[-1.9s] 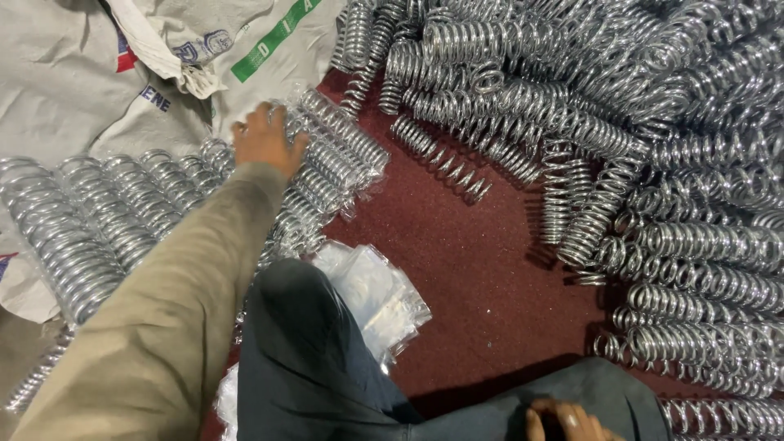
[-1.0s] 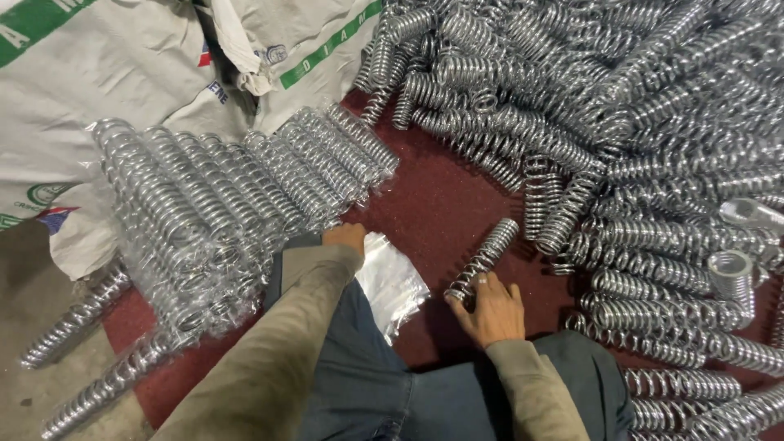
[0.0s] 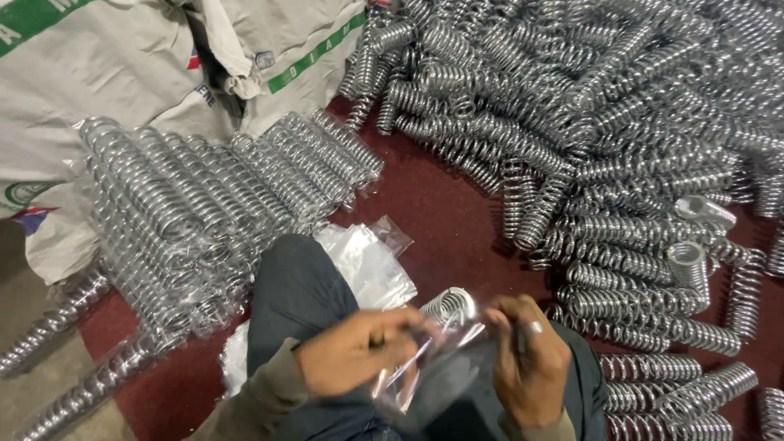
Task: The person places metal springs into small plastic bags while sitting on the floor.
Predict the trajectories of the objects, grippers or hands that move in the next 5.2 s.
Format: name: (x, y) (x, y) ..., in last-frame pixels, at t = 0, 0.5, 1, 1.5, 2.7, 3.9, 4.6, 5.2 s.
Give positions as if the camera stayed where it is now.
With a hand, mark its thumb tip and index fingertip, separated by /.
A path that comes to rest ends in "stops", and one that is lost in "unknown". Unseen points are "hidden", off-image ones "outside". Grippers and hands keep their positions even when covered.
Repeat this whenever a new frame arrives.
metal coil spring: (443, 311) (443, 311) (443, 311) (443, 311) (443, 310) (440, 302) (445, 309) (463, 301)
clear plastic bag: (435, 365) (458, 393) (464, 400) (445, 413) (445, 350) (436, 323) (452, 347) (438, 350)
left hand: (419, 348)/(445, 344) (466, 361)/(472, 349) (459, 361)/(465, 356) (432, 365)/(440, 403) (431, 325)/(438, 332) (416, 322)/(423, 318) (454, 299)/(451, 274) (451, 303)/(455, 301)
right hand: (493, 312)/(490, 314) (476, 358)/(468, 358) (467, 365)/(468, 356) (475, 367)/(467, 378) (456, 307)/(455, 300) (455, 288)/(449, 288) (467, 321)/(461, 315) (507, 337)/(493, 297)

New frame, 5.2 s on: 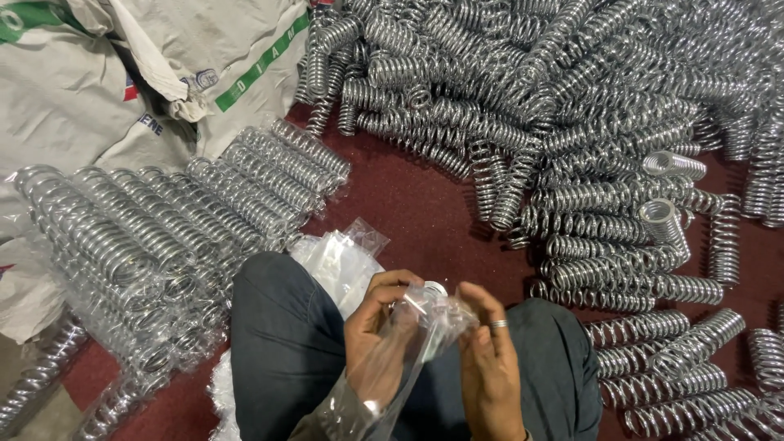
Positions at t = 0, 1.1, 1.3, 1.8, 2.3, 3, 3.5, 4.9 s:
metal coil spring: (426, 300) (423, 308) (424, 304) (427, 310) (427, 305) (428, 311) (436, 276) (394, 229)
clear plastic bag: (404, 355) (419, 354) (443, 359) (458, 326) (428, 307) (431, 310) (439, 272) (399, 231)
left hand: (413, 305)/(420, 301) (408, 286)/(412, 301) (414, 282)/(417, 295) (401, 295)/(406, 313) (404, 291)/(410, 306) (399, 303)/(397, 314) (430, 322)/(416, 298) (414, 225)/(412, 213)
right hand: (478, 328)/(463, 289) (444, 280)/(444, 287) (433, 285)/(427, 289) (416, 299)/(420, 289) (451, 327)/(446, 295) (476, 272)/(478, 274) (413, 339)/(423, 311) (481, 314)/(500, 288)

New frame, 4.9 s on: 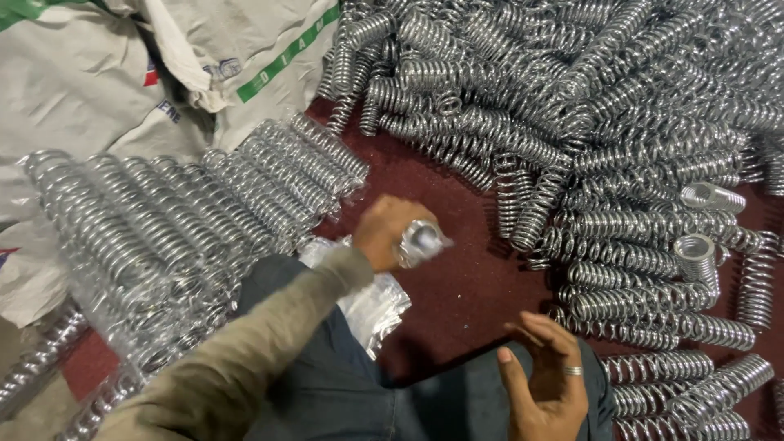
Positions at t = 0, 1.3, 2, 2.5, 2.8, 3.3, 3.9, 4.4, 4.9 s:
metal coil spring: (414, 243) (315, 159) hidden hidden hidden hidden hidden hidden hidden
clear plastic bag: (419, 244) (315, 159) hidden hidden hidden hidden hidden hidden hidden
metal coil spring: (539, 209) (540, 208) (567, 235) (432, 331) (434, 319) (444, 319) stops
clear plastic bag: hidden (363, 273) (362, 266) (363, 269) (380, 323) (383, 358) (422, 418) (405, 423) (423, 393)
left hand: (436, 240)/(436, 228) (340, 238)/(338, 236) (347, 237)/(352, 239) (329, 247)/(336, 234) (360, 293)/(366, 281) (392, 317)/(394, 311) (395, 373)/(433, 348) (446, 396)/(446, 395) (431, 325)/(433, 332)
right hand: (506, 349)/(529, 324) (525, 235)/(557, 227) (542, 272)/(520, 261) (407, 341)/(432, 320) (408, 334)/(430, 319) (416, 327)/(447, 311) (482, 355)/(470, 355) (489, 369)/(480, 380) (469, 325)/(470, 334)

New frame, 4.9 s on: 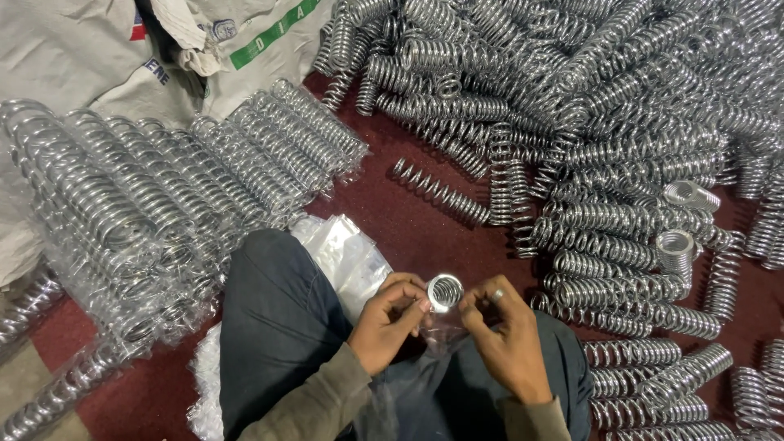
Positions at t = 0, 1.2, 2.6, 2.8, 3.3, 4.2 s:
metal coil spring: (439, 294) (439, 294) (434, 295) (437, 296) (425, 305) (440, 381)
clear plastic bag: (416, 367) (437, 359) (432, 291) (431, 286) (424, 300) (440, 382)
left hand: (426, 303)/(428, 309) (441, 311)/(437, 318) (410, 283)/(404, 291) (408, 284)/(401, 288) (427, 318)/(422, 285) (463, 381)/(459, 380)
right hand: (465, 303)/(465, 312) (455, 333)/(471, 341) (428, 294)/(432, 294) (430, 297)/(430, 293) (434, 326)/(426, 299) (435, 382)/(450, 366)

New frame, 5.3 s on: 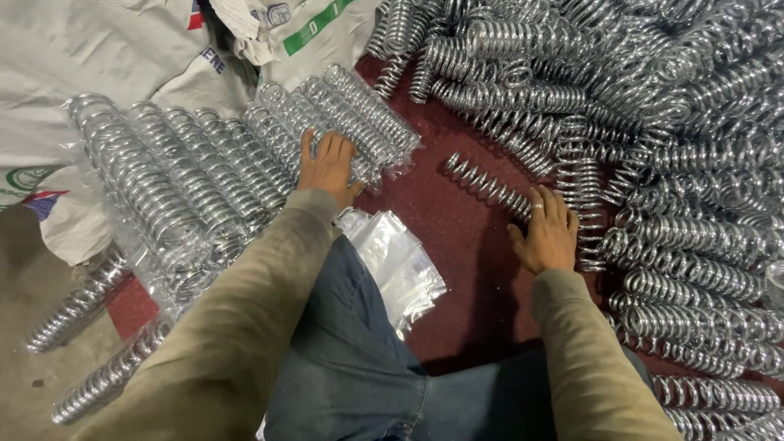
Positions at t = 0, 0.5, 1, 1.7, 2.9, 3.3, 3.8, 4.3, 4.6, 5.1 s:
metal coil spring: (490, 187) (444, 242) (475, 298) (474, 310) (474, 310) (474, 310) (476, 295) (477, 295) (478, 295) (463, 353)
clear plastic bag: (386, 257) (396, 256) (390, 259) (418, 378) outside (481, 375) (449, 347) (496, 286) (487, 285) (456, 344)
left hand: (362, 185)/(353, 160) (374, 240)/(367, 230) (356, 230)/(356, 228) (410, 318)/(424, 292) (455, 365)/(466, 394) (474, 296)/(474, 302) (457, 278)/(455, 286) (448, 308)/(443, 282) (465, 319)/(466, 283) (465, 382)/(450, 315)
right hand: (510, 228)/(533, 192) (461, 287)/(489, 256) (449, 315)/(472, 295) (462, 325)/(458, 324) (496, 366)/(509, 387) (510, 310)/(512, 314) (485, 290)/(490, 284) (476, 308)/(482, 299) (483, 329)/(480, 320) (493, 342)/(482, 331)

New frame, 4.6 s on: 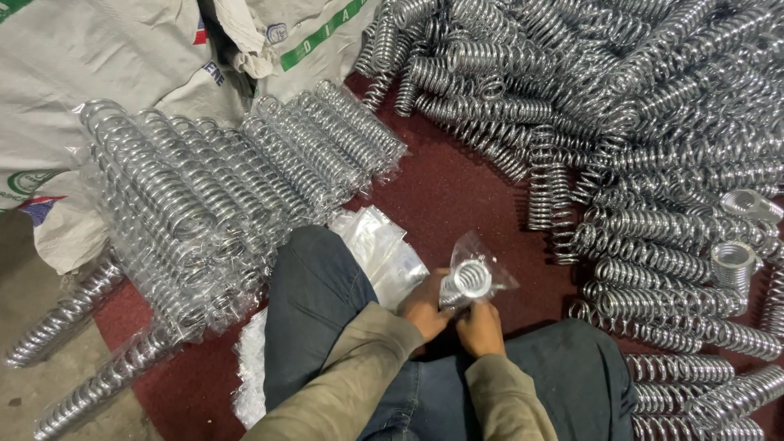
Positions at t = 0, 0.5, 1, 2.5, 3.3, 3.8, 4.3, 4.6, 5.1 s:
metal coil spring: (466, 283) (458, 321) (480, 329) (318, 137) hidden hidden hidden hidden hidden
clear plastic bag: (473, 274) (451, 316) (480, 328) (318, 137) hidden hidden hidden hidden hidden
metal coil spring: (562, 214) (562, 214) (562, 214) (549, 218) (466, 309) (473, 303) (473, 303) (473, 303) (475, 297)
clear plastic bag: hidden hidden hidden (386, 250) (388, 234) (454, 380) (472, 411) (451, 401) (482, 343)
left hand: (454, 308)/(454, 274) (461, 350)/(443, 294) (491, 331)/(502, 321) (375, 243)/(357, 211) (391, 206)/(382, 206) (457, 344)/(447, 353) (485, 363)/(479, 356) (440, 315)/(451, 350) (472, 274)/(473, 281)
right hand: (471, 318)/(467, 311) (484, 311)/(473, 304) (468, 351)/(476, 351) (506, 278)/(534, 252) (451, 287)/(495, 260) (532, 320)/(527, 324) (496, 354)/(507, 367) (475, 359)/(473, 370) (503, 278)/(496, 288)

